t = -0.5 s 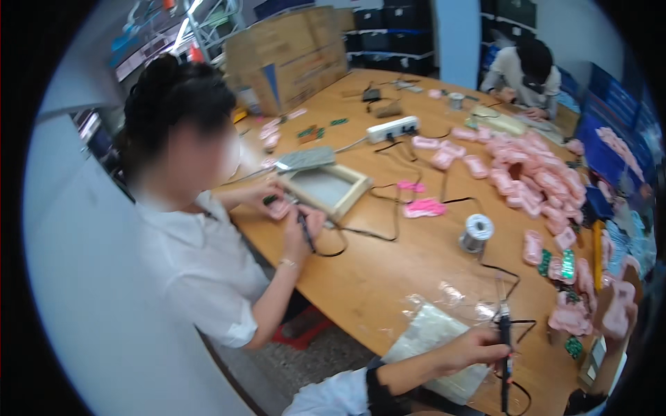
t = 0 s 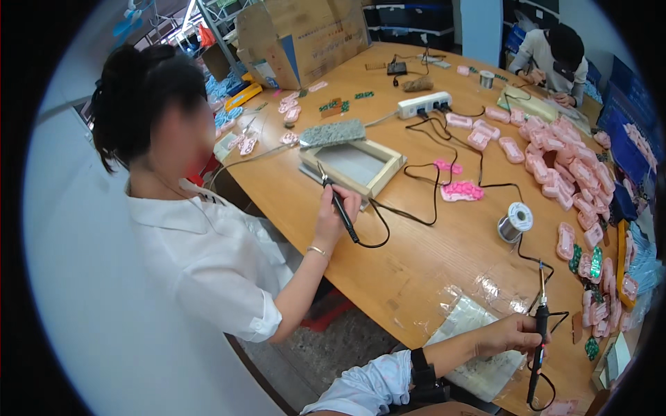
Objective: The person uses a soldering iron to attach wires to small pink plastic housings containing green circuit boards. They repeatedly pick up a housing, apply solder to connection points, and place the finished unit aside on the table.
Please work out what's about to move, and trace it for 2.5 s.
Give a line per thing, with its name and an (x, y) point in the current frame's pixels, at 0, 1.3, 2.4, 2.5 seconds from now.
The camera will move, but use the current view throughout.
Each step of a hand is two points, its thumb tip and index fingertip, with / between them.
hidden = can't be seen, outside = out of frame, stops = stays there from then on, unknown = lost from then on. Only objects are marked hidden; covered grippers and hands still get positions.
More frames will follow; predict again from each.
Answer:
black soldering iron: (541, 331) (496, 341) (487, 346) (487, 344)
left hand: (538, 341)/(545, 343) (488, 354)/(501, 349) (486, 360)/(494, 358) (486, 360)/(494, 357)
right hand: (548, 348)/(547, 341) outside (561, 246)/(572, 237) (554, 246)/(568, 235)

